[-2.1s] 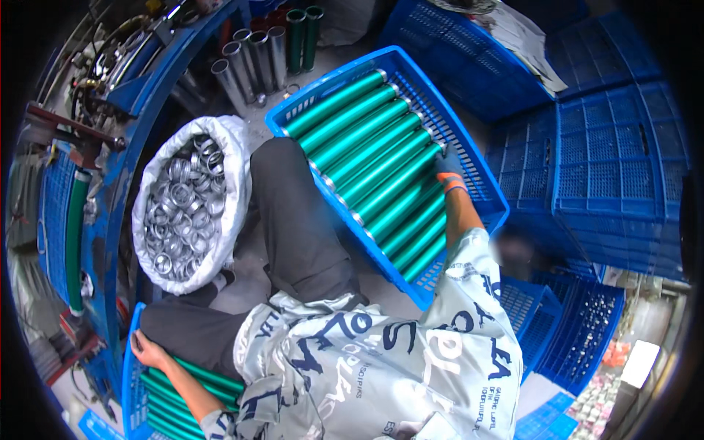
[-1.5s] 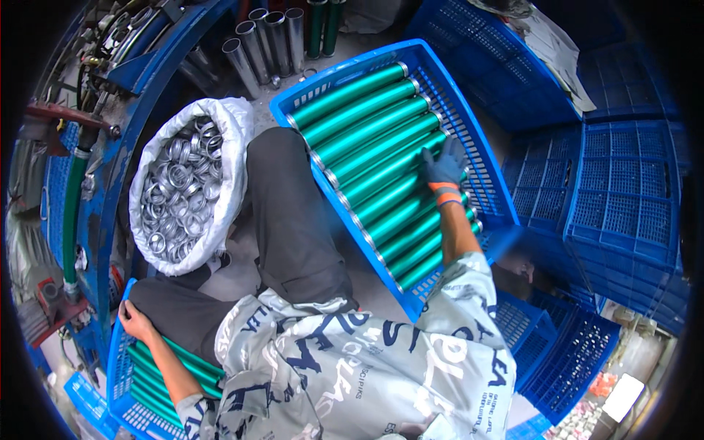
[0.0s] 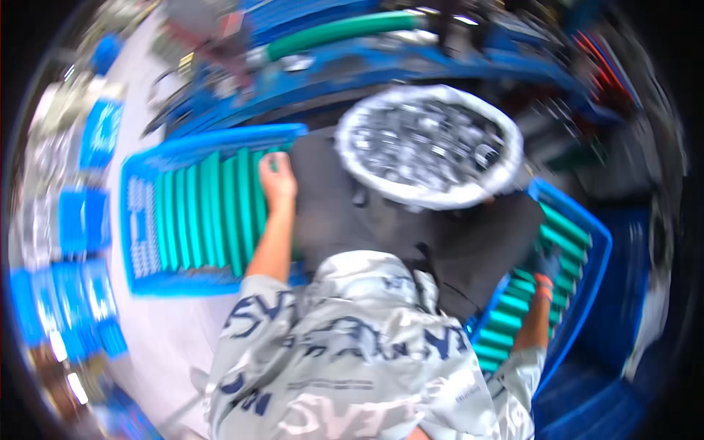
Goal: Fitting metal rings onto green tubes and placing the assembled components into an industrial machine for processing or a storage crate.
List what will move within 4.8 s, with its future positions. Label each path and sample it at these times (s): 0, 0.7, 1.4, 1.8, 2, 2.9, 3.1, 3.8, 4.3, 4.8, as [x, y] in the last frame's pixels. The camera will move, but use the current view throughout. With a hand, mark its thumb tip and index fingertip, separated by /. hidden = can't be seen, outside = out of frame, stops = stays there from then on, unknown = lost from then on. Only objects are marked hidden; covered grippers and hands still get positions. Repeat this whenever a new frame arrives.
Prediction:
green tube: hidden [201, 207] [221, 204] [245, 150] [311, 167] [289, 182] [296, 180] [314, 193] [313, 188] [264, 170]
metal ring: hidden hidden hidden [427, 155] [427, 159] [412, 166] [472, 145] [418, 176] hidden hidden
left hand: [251, 166]/[241, 164] [217, 204]/[195, 207] [234, 218]/[211, 217] [259, 179]/[241, 153] [300, 187]/[306, 141] [291, 197]/[309, 150] [298, 197]/[314, 150] [311, 212]/[328, 166] [309, 207]/[319, 163] [268, 196]/[295, 155]
right hand: [516, 239]/[529, 235] [427, 171]/[438, 150] [428, 166]/[435, 161] [438, 155]/[431, 136] [453, 170]/[428, 137] [432, 180]/[437, 139] [464, 159]/[483, 121] [392, 193]/[407, 144] [479, 136]/[460, 138] [425, 159]/[433, 154]

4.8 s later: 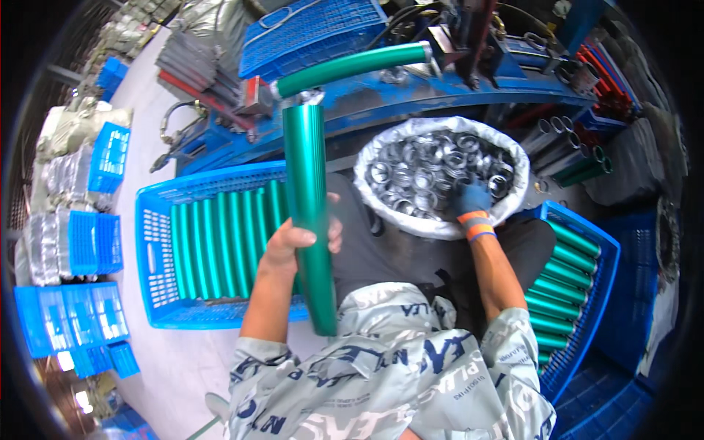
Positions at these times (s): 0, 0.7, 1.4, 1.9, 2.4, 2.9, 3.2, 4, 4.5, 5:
green tube: [310, 214] [365, 212] [361, 233] [355, 229] [361, 234] [347, 237] [353, 209] [341, 200] [327, 204] [305, 177]
metal ring: hidden [453, 207] [444, 220] [475, 213] [453, 217] [436, 213] [413, 170] [234, 214] [209, 225] [227, 219]
metal ring: hidden hidden hidden hidden hidden hidden hidden [459, 181] [442, 191] [377, 142]
left hand: [317, 240]/[338, 199] [358, 248]/[357, 207] [353, 246]/[364, 217] [347, 247]/[351, 215] [350, 250]/[360, 219] [344, 251]/[355, 219] [339, 246]/[331, 205] [295, 202]/[318, 189] [296, 207]/[305, 192] [264, 191]/[286, 181]
right hand: [453, 191]/[460, 185] [446, 230]/[477, 165] [442, 251]/[459, 187] [503, 221]/[469, 193] [476, 235]/[455, 190] [438, 229]/[435, 194] [446, 167]/[450, 150] [488, 179]/[463, 162] [447, 197]/[446, 172] [415, 97]/[414, 87]

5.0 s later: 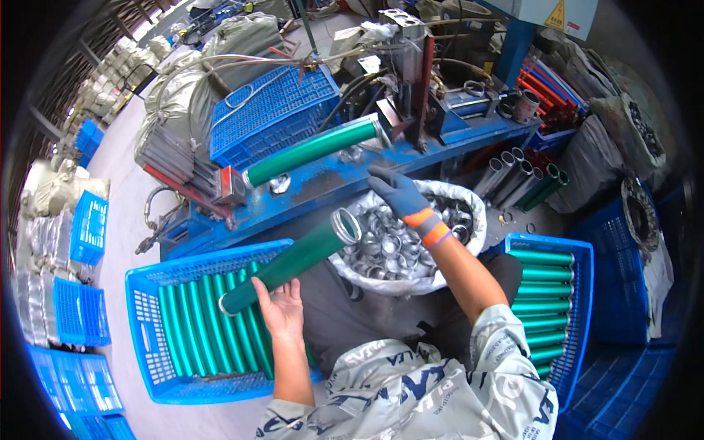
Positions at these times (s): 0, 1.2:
green tube: [288, 264] [302, 151]
green tube with metal end rings: [312, 148] [576, 193]
metal ring: [225, 305] [235, 185]
metal ring: [345, 225] [370, 124]
left hand: [255, 280]/[272, 268] [297, 145]/[299, 150]
right hand: [372, 181]/[370, 169] [537, 269]/[520, 244]

